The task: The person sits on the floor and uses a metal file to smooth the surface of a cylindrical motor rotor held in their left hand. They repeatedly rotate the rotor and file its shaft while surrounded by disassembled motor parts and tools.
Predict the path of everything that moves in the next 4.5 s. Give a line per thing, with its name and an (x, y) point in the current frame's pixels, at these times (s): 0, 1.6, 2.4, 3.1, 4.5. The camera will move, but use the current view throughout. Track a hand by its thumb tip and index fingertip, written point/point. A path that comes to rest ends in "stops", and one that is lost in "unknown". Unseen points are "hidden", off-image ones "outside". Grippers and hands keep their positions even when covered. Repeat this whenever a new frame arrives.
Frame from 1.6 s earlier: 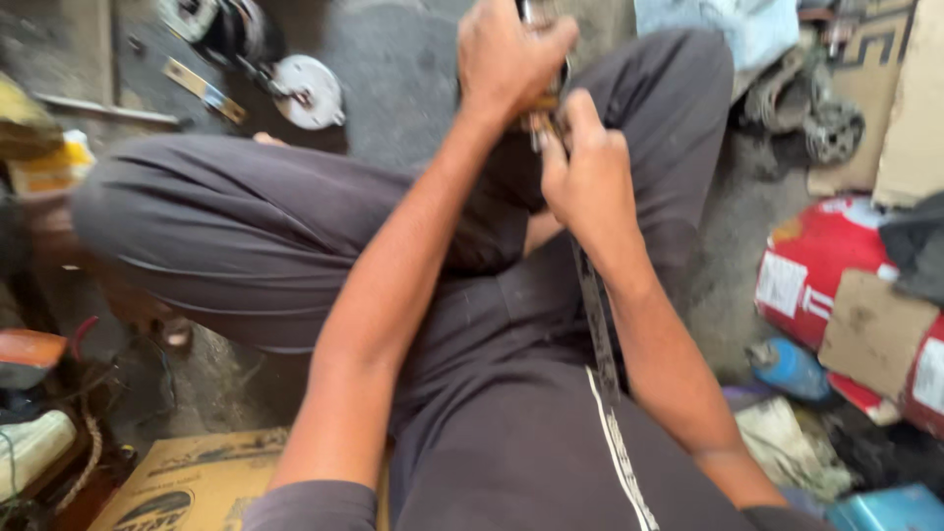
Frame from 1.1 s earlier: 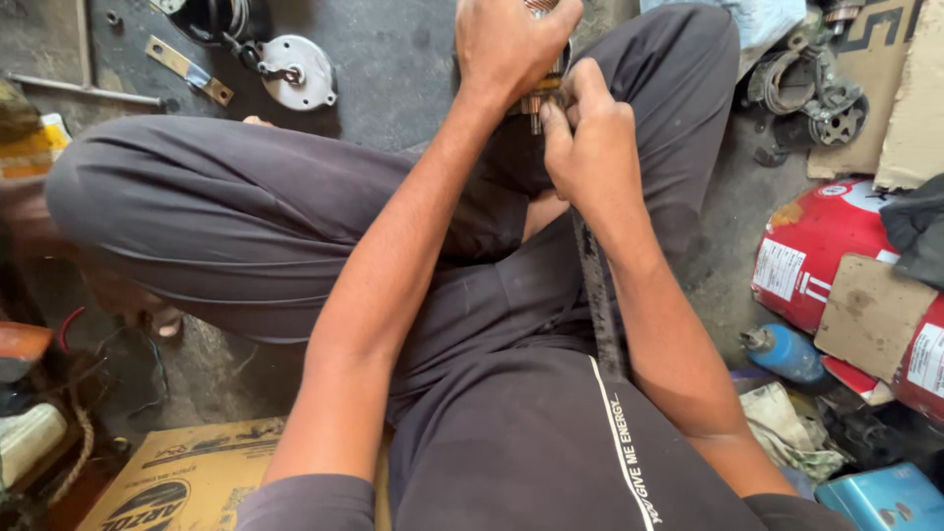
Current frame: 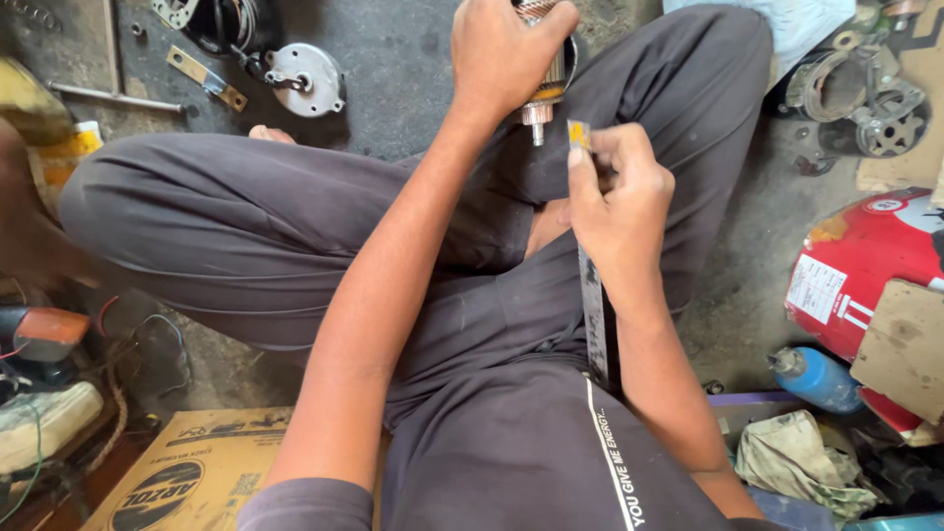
long metal file blade with yellow tip: (588, 258) (555, 257) (603, 252) (583, 249) (573, 305)
right hand: (578, 148)/(584, 149) (538, 144)/(548, 142) (578, 135)/(589, 133) (549, 133)/(560, 135) (525, 180)/(532, 176)

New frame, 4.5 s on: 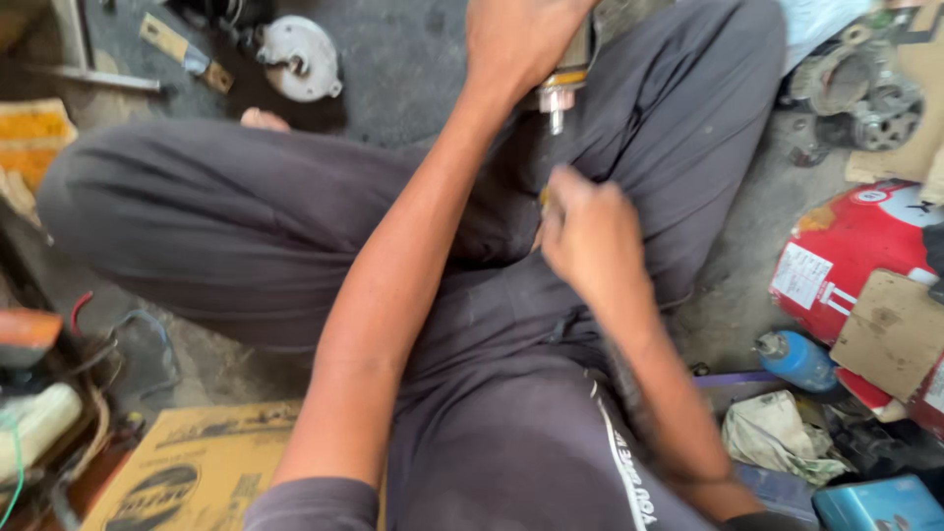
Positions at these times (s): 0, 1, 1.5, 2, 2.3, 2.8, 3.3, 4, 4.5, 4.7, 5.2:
cylindrical motor rotor: (563, 47) (560, 60) (560, 57) (557, 60) (554, 62) (556, 64) (554, 63) (554, 67) (558, 65) (559, 59) (556, 69)
long metal file blade with yellow tip: (593, 307) (588, 263) (574, 245) (583, 254) (628, 282) (588, 262) (582, 257) (582, 254) (584, 258) (584, 248) (578, 252)
left hand: outside outside/(555, 25) outside/(557, 29) unknown
right hand: (546, 179)/(555, 175) (565, 142)/(577, 146) (557, 130)/(570, 136) (560, 134)/(574, 138) (590, 151)/(603, 155) (566, 146)/(578, 147) (564, 144)/(573, 144) (556, 131)/(571, 129) (557, 133)/(575, 138) stops

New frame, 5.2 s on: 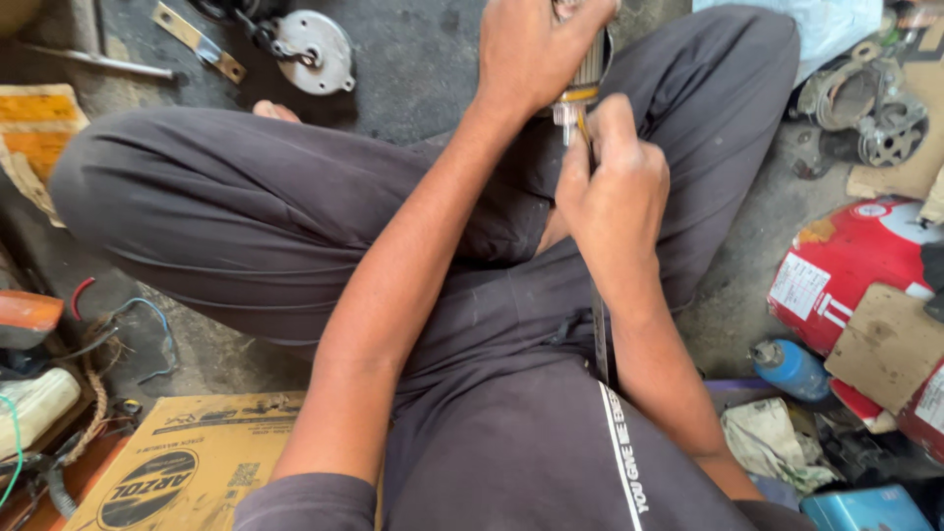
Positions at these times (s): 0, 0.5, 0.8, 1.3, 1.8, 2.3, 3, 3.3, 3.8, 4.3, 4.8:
cylindrical motor rotor: (578, 62) (578, 63) (572, 62) (578, 47) (577, 41) (574, 43) (578, 32) (574, 39) (577, 40) (578, 39) (579, 47)
long metal file blade with yellow tip: (594, 251) (597, 267) (610, 278) (604, 264) (608, 275) (607, 273) (599, 268) (592, 256) (602, 265) (601, 263) (604, 274)
left hand: outside/(571, 7) outside outside outside outside outside outside outside outside outside outside
right hand: (577, 131)/(593, 136) (568, 148)/(585, 144) (593, 164)/(609, 162) (589, 153)/(611, 120) (591, 155)/(604, 126) (590, 156)/(604, 128) (588, 148)/(598, 127) (587, 140)/(597, 123) (591, 147)/(605, 123) (589, 148)/(604, 123) (591, 139)/(601, 121)

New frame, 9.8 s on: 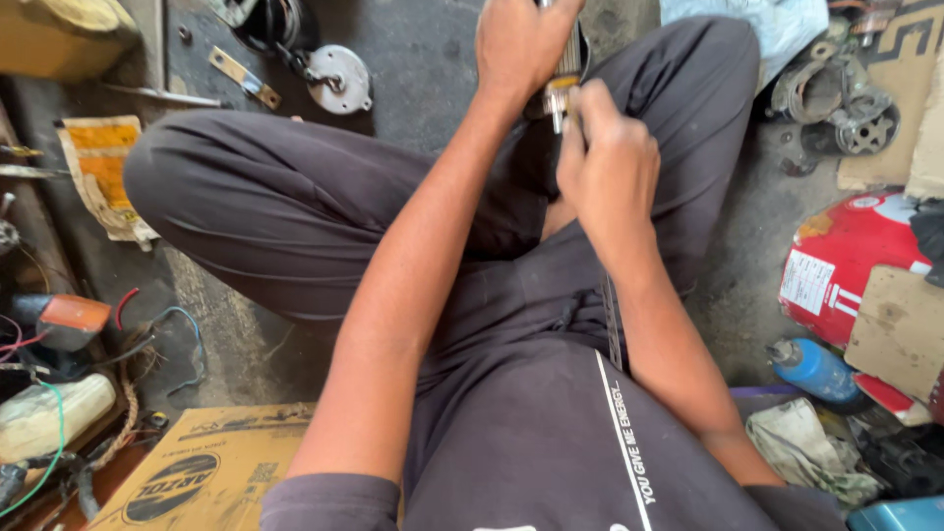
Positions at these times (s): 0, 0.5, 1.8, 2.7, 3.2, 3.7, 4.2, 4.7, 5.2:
long metal file blade with yellow tip: (599, 239) (604, 243) (585, 235) (598, 236) (579, 252) (584, 232) stops
left hand: outside/(544, 4) outside/(538, 7) outside outside outside outside/(544, 0) outside/(548, 4) outside/(547, 4) outside

